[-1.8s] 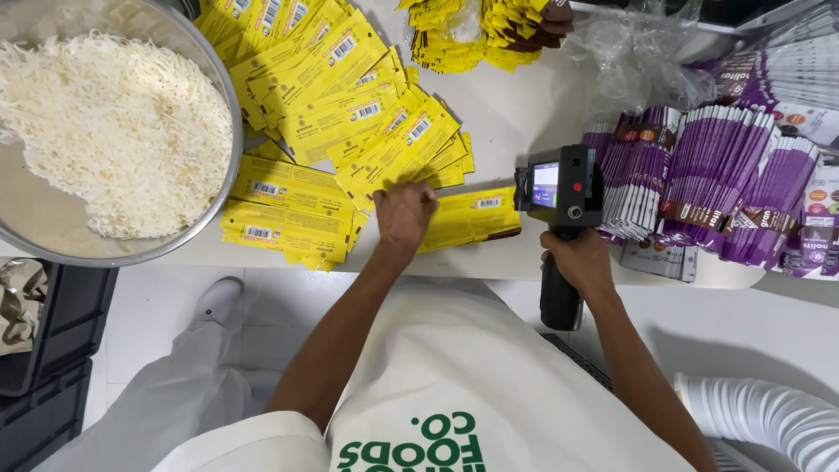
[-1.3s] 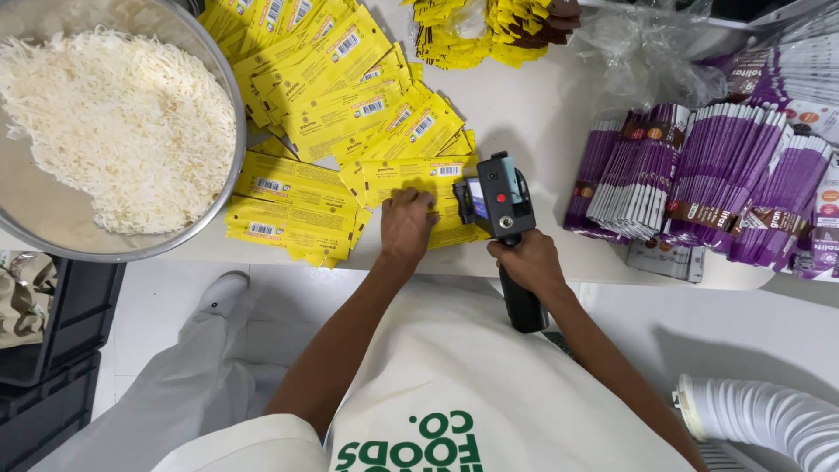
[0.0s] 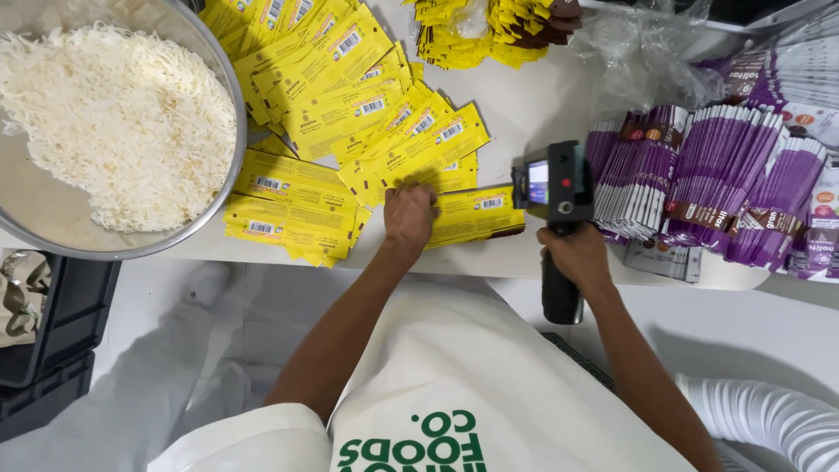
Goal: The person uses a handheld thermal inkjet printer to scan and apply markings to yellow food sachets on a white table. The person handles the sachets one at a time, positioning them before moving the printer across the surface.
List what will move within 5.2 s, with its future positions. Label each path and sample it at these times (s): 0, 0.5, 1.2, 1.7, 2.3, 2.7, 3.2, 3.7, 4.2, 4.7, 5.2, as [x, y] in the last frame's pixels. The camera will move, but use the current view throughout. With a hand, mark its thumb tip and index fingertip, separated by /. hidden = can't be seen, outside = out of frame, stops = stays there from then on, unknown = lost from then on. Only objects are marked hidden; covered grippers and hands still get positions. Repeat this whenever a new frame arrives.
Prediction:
black handheld inkjet printer: [560, 210] [575, 213] [575, 212] [514, 219] [531, 215] [537, 208] [551, 213] [540, 213] [507, 217] [573, 207] [508, 221]
yellow sachet: [469, 214] [469, 214] [470, 214] [415, 161] hidden hidden hidden hidden hidden hidden hidden
yellow sachet: hidden hidden hidden [459, 219] [415, 158] [414, 159] hidden hidden hidden hidden hidden
yellow sachet: hidden hidden hidden hidden [465, 217] [465, 217] [413, 153] [412, 154] [412, 154] [412, 154] hidden
yellow sachet: hidden hidden hidden hidden hidden hidden hidden [461, 216] [461, 216] [464, 201] [403, 154]
left hand: [435, 213]/[432, 205] [436, 211]/[433, 201] [434, 209]/[432, 204] [436, 217]/[431, 205] [424, 198]/[423, 184] [438, 211]/[434, 201] [412, 186]/[409, 173] [436, 214]/[431, 204] [438, 215]/[433, 205] [430, 206]/[426, 204] [436, 218]/[430, 209]
right hand: [531, 238]/[544, 245] [542, 237]/[560, 240] [540, 236]/[560, 240] [491, 248]/[506, 254] [504, 241]/[513, 247] [510, 239]/[523, 240] [520, 241]/[532, 248] [516, 239]/[530, 245] [488, 241]/[500, 248] [542, 232]/[558, 236] [489, 246]/[503, 252]

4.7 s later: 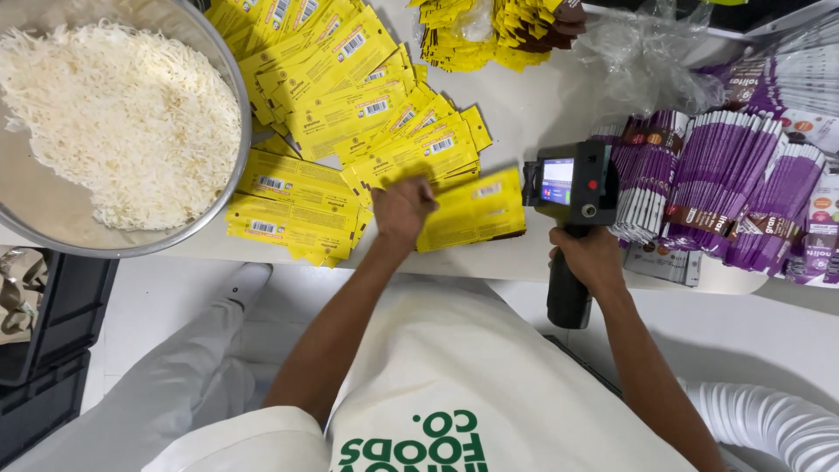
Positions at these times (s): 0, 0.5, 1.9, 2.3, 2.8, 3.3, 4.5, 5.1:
black handheld inkjet printer: [574, 211] [510, 224] [514, 224] [550, 216] [517, 224] [565, 214] [555, 216] [504, 222]
yellow sachet: [465, 203] [406, 157] hidden hidden hidden hidden hidden hidden
right hand: [544, 235]/[559, 239] [490, 248]/[504, 255] [493, 249]/[505, 256] [523, 243]/[534, 255] [494, 250]/[509, 253] [535, 240]/[548, 246] [528, 245]/[540, 251] [482, 248]/[498, 251]

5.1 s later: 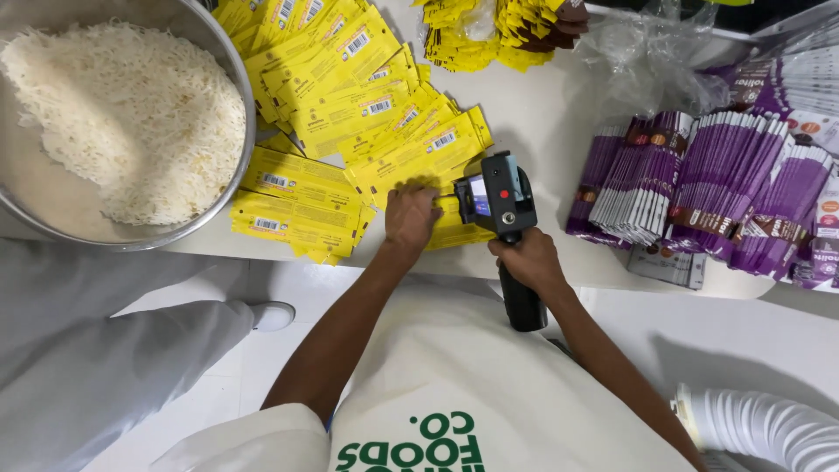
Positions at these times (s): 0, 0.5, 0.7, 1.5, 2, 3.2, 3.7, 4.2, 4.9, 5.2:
black handheld inkjet printer: [505, 220] [577, 215] [519, 221] [521, 223] [554, 223] [559, 215] [573, 210] [576, 220] [548, 218] [526, 223]
fanned bunch of yellow sachets: [425, 152] [425, 152] [425, 152] [425, 152] [444, 142] [451, 128] [507, 133] [530, 112] stops
yellow sachet: [460, 220] [458, 188] [428, 163] hidden hidden hidden hidden hidden hidden hidden
yellow sachet: hidden hidden [462, 220] [429, 188] [441, 167] [441, 167] hidden hidden hidden hidden
yellow sachet: hidden hidden hidden hidden [471, 218] [471, 218] [471, 218] [471, 218] [473, 214] [446, 154]
left hand: [441, 212]/[438, 199] [417, 190]/[414, 187] [445, 217]/[438, 205] [443, 218]/[447, 192] [435, 162]/[436, 129] [414, 171]/[400, 126] [463, 153]/[469, 113] [472, 164]/[473, 156] [446, 207]/[445, 196] [453, 205]/[450, 188]
right hand: [482, 245]/[498, 249] [536, 242]/[556, 245] [496, 245]/[510, 253] [499, 247]/[509, 256] [530, 241]/[540, 254] [535, 233]/[547, 240] [538, 233]/[557, 234] [549, 238]/[553, 257] [523, 240]/[538, 254] [505, 246]/[520, 255]

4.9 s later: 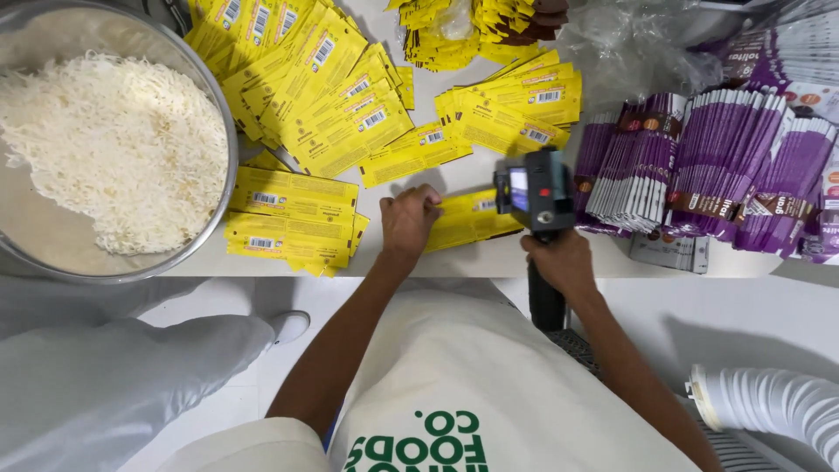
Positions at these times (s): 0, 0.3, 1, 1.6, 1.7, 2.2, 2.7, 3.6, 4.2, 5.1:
black handheld inkjet printer: [540, 218] [518, 224] [514, 220] [540, 218] [509, 225] [540, 219] [526, 218] [548, 215] stops
yellow sachet: [465, 218] [432, 160] hidden hidden hidden hidden hidden hidden hidden hidden
yellow sachet: hidden hidden [458, 223] [427, 167] [405, 159] hidden hidden hidden hidden hidden
yellow sachet: hidden hidden hidden [460, 223] [460, 223] [427, 176] [404, 166] hidden hidden hidden
yellow sachet: hidden hidden hidden hidden hidden hidden [461, 221] [442, 182] [416, 159] hidden
left hand: [437, 213]/[435, 202] [443, 211]/[439, 194] [441, 208]/[439, 195] [419, 189]/[414, 180] [440, 223]/[438, 205] [405, 190]/[398, 172] [433, 223]/[429, 213] [408, 192]/[403, 181] [431, 217]/[428, 208] [432, 216]/[426, 210]
right hand: [516, 242]/[533, 254] [497, 250]/[514, 257] [490, 245]/[509, 251] [513, 241]/[527, 250] [490, 252]/[506, 256] [512, 243]/[527, 257] [505, 246]/[522, 253] [522, 240]/[534, 252] stops

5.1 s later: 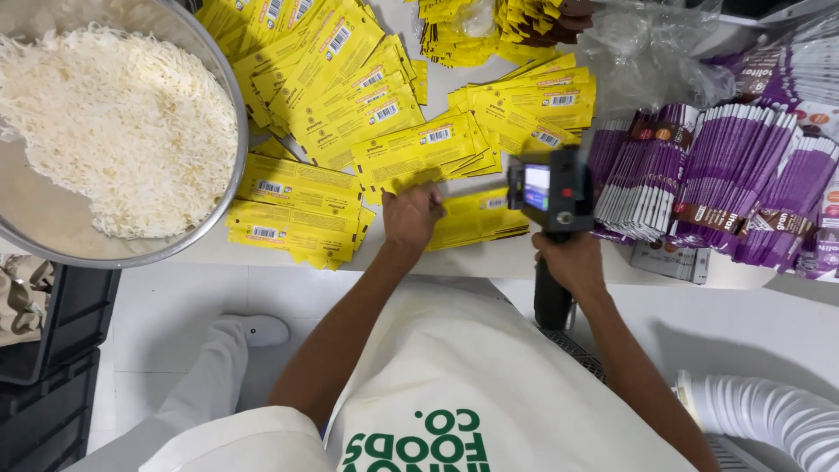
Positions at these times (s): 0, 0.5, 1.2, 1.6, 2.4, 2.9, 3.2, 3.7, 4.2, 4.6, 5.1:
black handheld inkjet printer: [554, 216] [515, 219] [511, 221] [547, 218] [563, 216] [539, 213] [554, 217] [545, 214] [569, 215] [505, 222] [578, 213]
yellow sachet: [472, 214] [425, 153] hidden hidden hidden hidden hidden hidden hidden hidden hidden
yellow sachet: hidden hidden [464, 221] [431, 165] hidden hidden hidden hidden hidden hidden hidden
yellow sachet: hidden hidden hidden [470, 218] [447, 171] [427, 154] hidden hidden hidden hidden hidden
yellow sachet: hidden hidden hidden hidden [471, 217] [471, 217] [432, 162] [421, 159] hidden hidden hidden
yellow sachet: hidden hidden hidden hidden hidden hidden [470, 218] [470, 218] [453, 182] [415, 160] [415, 160]
left hand: [440, 213]/[435, 207] [446, 217]/[443, 202] [443, 220]/[438, 207] [417, 187]/[411, 170] [410, 176]/[406, 166] [442, 214]/[439, 200] [415, 179]/[409, 163] [442, 212]/[440, 195] [414, 185]/[415, 177] [438, 216]/[436, 204] [435, 212]/[434, 208]
right hand: [528, 239]/[541, 252] [498, 242]/[513, 252] [494, 247]/[510, 253] [522, 241]/[533, 253] [536, 240]/[542, 255] [511, 246]/[527, 244] [526, 243]/[536, 252] [518, 242]/[531, 251] [531, 239]/[551, 246] [487, 249]/[503, 253] [543, 237]/[560, 244]

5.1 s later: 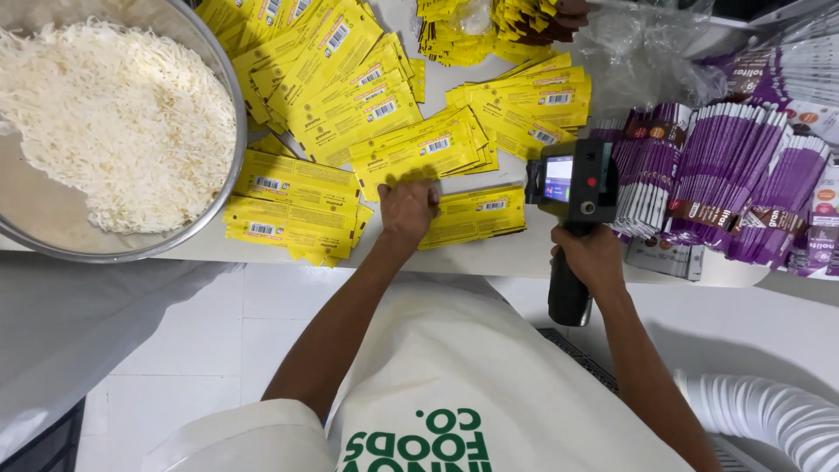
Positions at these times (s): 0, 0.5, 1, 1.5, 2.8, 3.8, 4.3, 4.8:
black handheld inkjet printer: [574, 208] [504, 215] [570, 211] [510, 215] [499, 213] [502, 210] [528, 219] [549, 219]
yellow sachet: [471, 215] [424, 156] [424, 156] hidden hidden hidden hidden hidden
yellow sachet: hidden [461, 219] [455, 184] [428, 167] hidden hidden hidden hidden
left hand: [433, 209]/[432, 205] [446, 210]/[442, 199] [424, 187]/[424, 184] [438, 216]/[437, 202] [441, 209]/[438, 197] [442, 212]/[438, 196] [445, 210]/[439, 196] [439, 219]/[435, 211]
right hand: [541, 233]/[557, 240] [487, 241]/[500, 244] [539, 235]/[550, 245] [494, 240]/[509, 241] [484, 239]/[498, 239] [484, 236]/[502, 243] [504, 245]/[518, 253] [527, 245]/[536, 257]

